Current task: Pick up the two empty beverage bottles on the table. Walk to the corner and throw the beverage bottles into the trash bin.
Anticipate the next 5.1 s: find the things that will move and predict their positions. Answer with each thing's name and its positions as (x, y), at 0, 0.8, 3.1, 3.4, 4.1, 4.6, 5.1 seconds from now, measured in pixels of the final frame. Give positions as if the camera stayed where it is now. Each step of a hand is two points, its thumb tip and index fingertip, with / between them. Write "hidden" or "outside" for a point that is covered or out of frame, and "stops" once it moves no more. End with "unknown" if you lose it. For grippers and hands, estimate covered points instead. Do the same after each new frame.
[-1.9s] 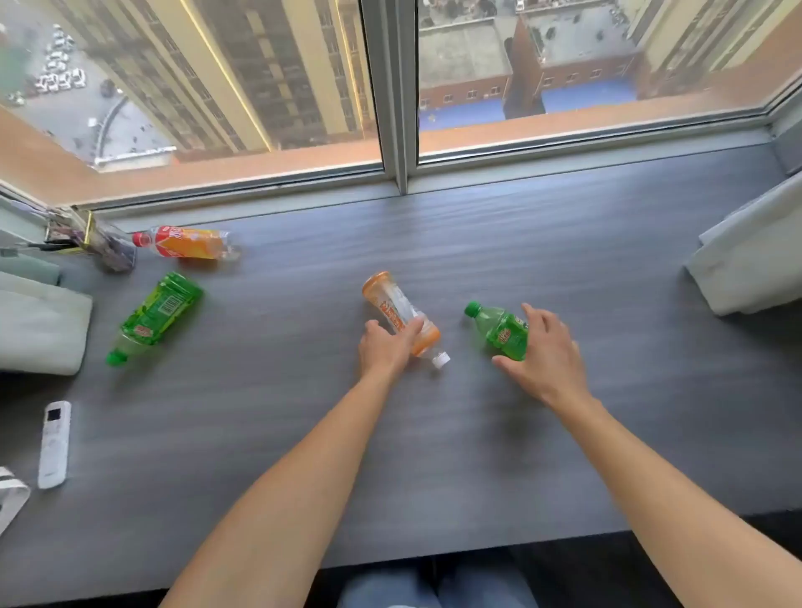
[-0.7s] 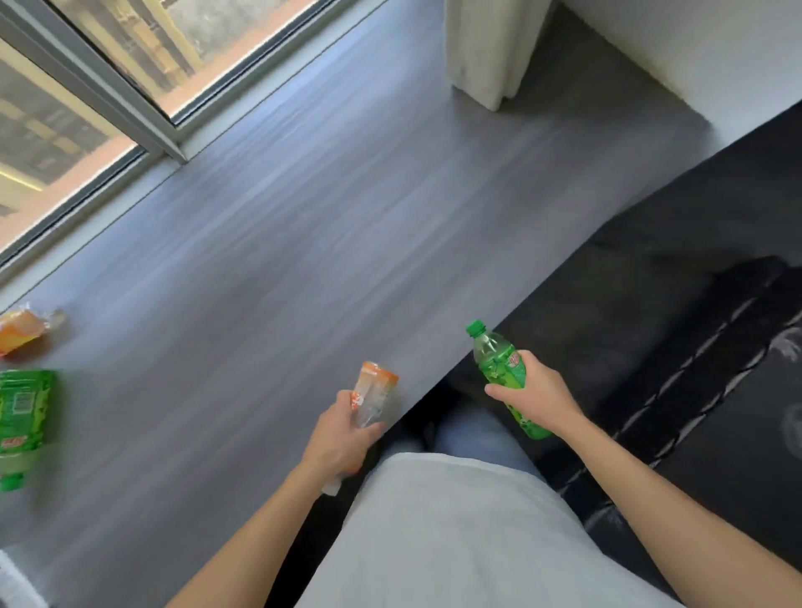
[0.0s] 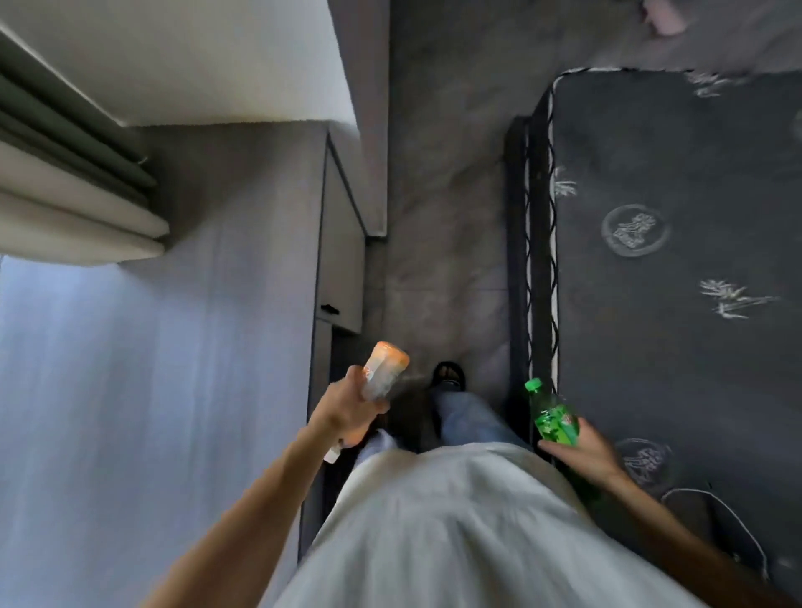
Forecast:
orange-label bottle with white cap: (368, 396) (385, 212) hidden outside outside outside outside
green plastic bottle: (560, 432) (565, 225) outside outside outside outside outside
left hand: (387, 405)/(364, 384) (404, 214)/(388, 203) unknown
right hand: (540, 450)/(558, 434) (543, 228)/(567, 230) outside outside outside outside outside

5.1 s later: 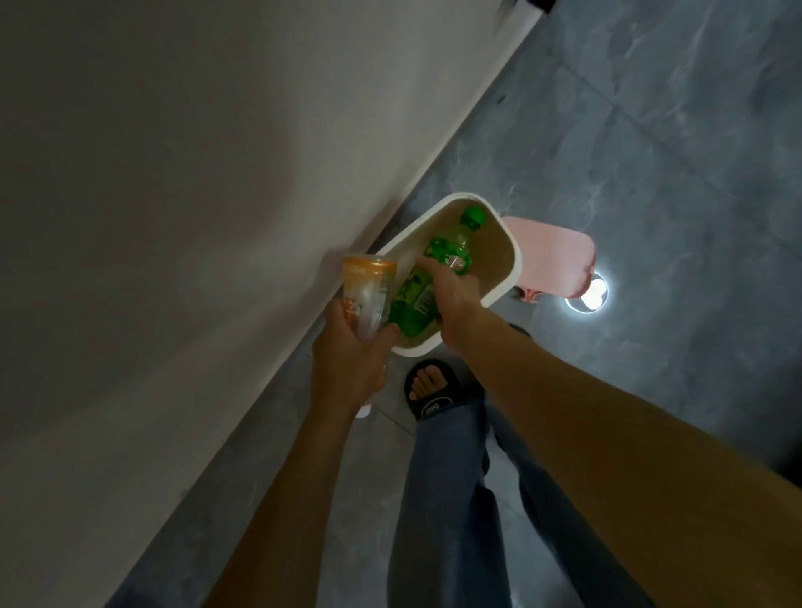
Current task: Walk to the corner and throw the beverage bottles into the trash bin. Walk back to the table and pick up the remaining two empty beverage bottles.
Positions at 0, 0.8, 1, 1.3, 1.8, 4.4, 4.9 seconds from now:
orange-label bottle with white cap: (365, 323) (383, 314) (393, 302) (437, 269) (435, 264) hidden hidden
green plastic bottle: (435, 276) (428, 252) (431, 256) hidden hidden hidden hidden
left hand: (397, 324)/(365, 307) (410, 316)/(383, 303) (423, 311)/(383, 279) (453, 289)/(431, 256) (451, 277)/(431, 248) unknown
right hand: (415, 262)/(441, 272) (432, 253)/(435, 253) (442, 267)/(432, 263) (488, 332)/(470, 297) (488, 305)/(470, 291) unknown

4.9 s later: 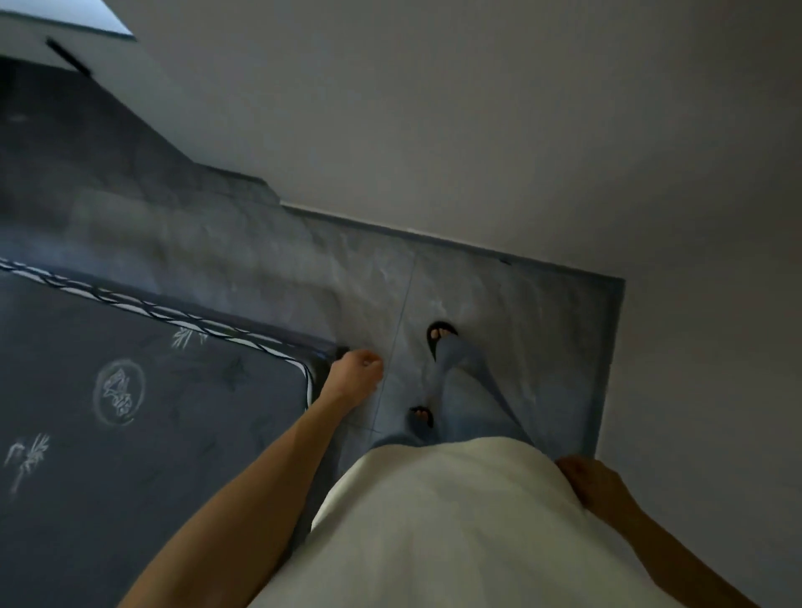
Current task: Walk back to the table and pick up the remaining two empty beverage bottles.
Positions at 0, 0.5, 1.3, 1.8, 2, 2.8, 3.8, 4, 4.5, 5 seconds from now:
left hand: (375, 369)/(381, 377) (329, 420)/(338, 423) (130, 235)/(141, 233) (96, 271)/(114, 277) (52, 274)/(50, 263) outside outside outside outside outside
right hand: (565, 468)/(558, 478) (441, 258)/(445, 269) (292, 151)/(296, 162) (94, 100)/(102, 111) (39, 97)/(45, 108) outside outside outside outside outside

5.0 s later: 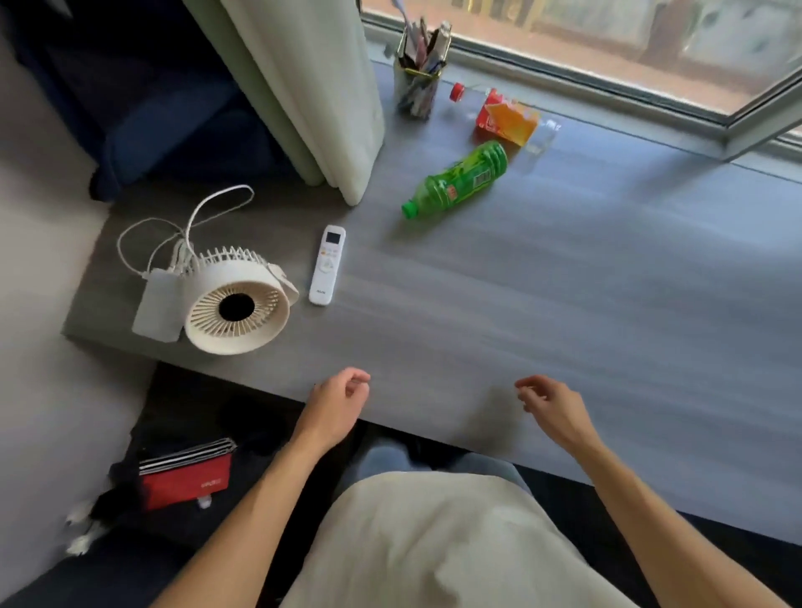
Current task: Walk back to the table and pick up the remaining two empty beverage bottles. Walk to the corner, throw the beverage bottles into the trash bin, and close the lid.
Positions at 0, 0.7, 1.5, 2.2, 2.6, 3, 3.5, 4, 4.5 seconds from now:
green plastic bottle: (459, 179) (463, 176) (424, 278) (396, 405) (531, 486) (588, 538) (703, 558) outside outside
red-label bottle with red cap: (506, 119) (503, 110) (529, 269) (545, 514) outside outside outside outside outside
left hand: (363, 390)/(369, 385) (485, 187)/(463, 147) (457, 279)/(427, 264) (420, 431)/(406, 396) (551, 535)/(549, 485) (603, 587)/(607, 543) (724, 603)/(721, 561) outside outside
right hand: (526, 393)/(514, 391) (498, 126)/(522, 90) (517, 285)/(538, 281) (527, 509)/(542, 516) outside outside outside outside outside

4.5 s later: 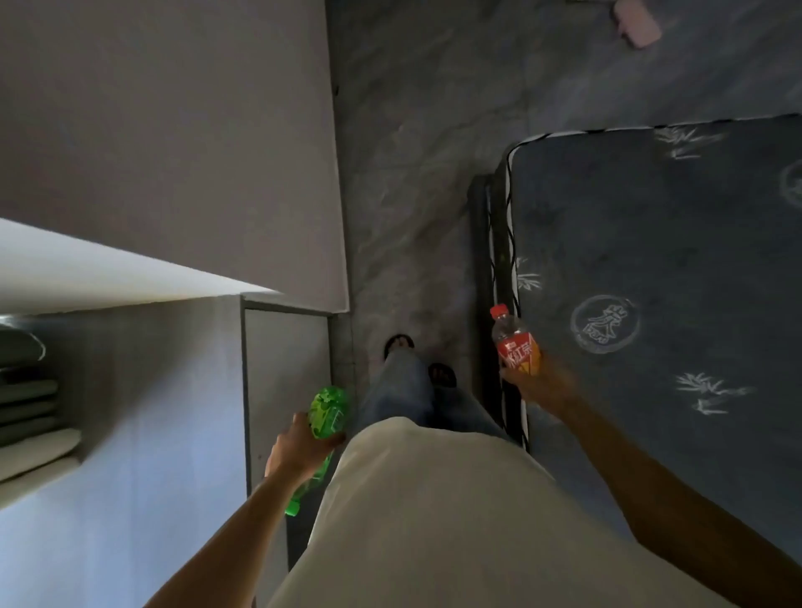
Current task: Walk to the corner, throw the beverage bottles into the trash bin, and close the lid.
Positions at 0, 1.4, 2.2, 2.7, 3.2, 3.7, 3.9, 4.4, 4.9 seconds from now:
green plastic bottle: (317, 443) (364, 64) outside outside outside outside outside outside outside
red-label bottle with red cap: (520, 356) outside outside outside outside outside outside outside outside
left hand: (347, 430)/(313, 416) outside outside outside outside outside outside outside outside
right hand: (499, 374)/(518, 365) outside/(583, 1) outside outside outside outside outside outside outside

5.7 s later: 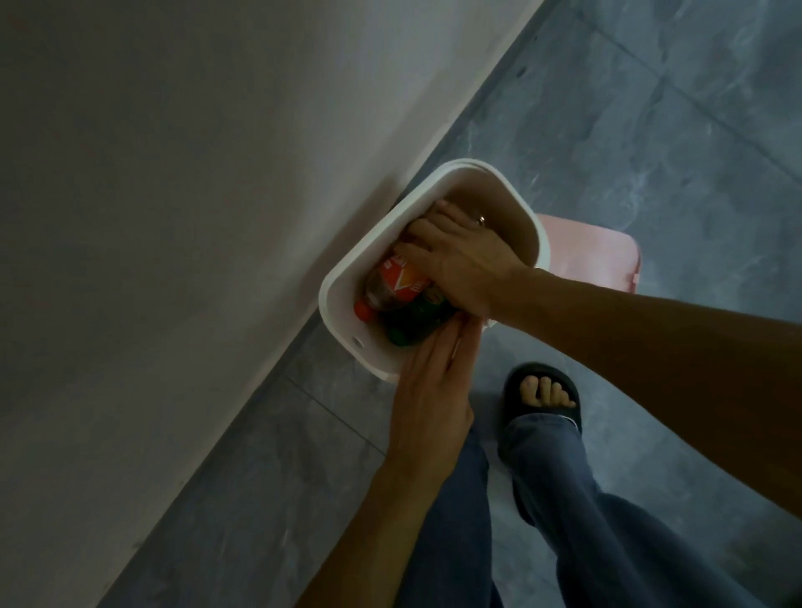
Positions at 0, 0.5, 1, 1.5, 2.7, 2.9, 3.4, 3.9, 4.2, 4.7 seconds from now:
red-label bottle with red cap: (407, 271) (419, 258) (419, 258) (419, 258) hidden hidden hidden hidden hidden hidden
pink trash bin lid: (586, 257) (586, 257) (573, 259) (606, 313) (420, 274) (452, 269) (440, 263) (436, 262) (435, 263) (429, 264)
left hand: (462, 380)/(466, 314) (536, 362)/(547, 323) (539, 307)/(547, 292) (582, 361)/(597, 343) (463, 312)/(504, 249) (484, 273)/(497, 181) (464, 330)/(451, 266) (456, 333)/(448, 263) stops
right hand: (437, 287)/(397, 242) (623, 347)/(599, 310) (589, 317)/(583, 295) (651, 374)/(635, 352) (498, 311)/(503, 296) (504, 319)/(496, 326) (474, 336)/(481, 329) (478, 326)/(466, 334) (478, 332)/(469, 336) (469, 336)/(462, 344)

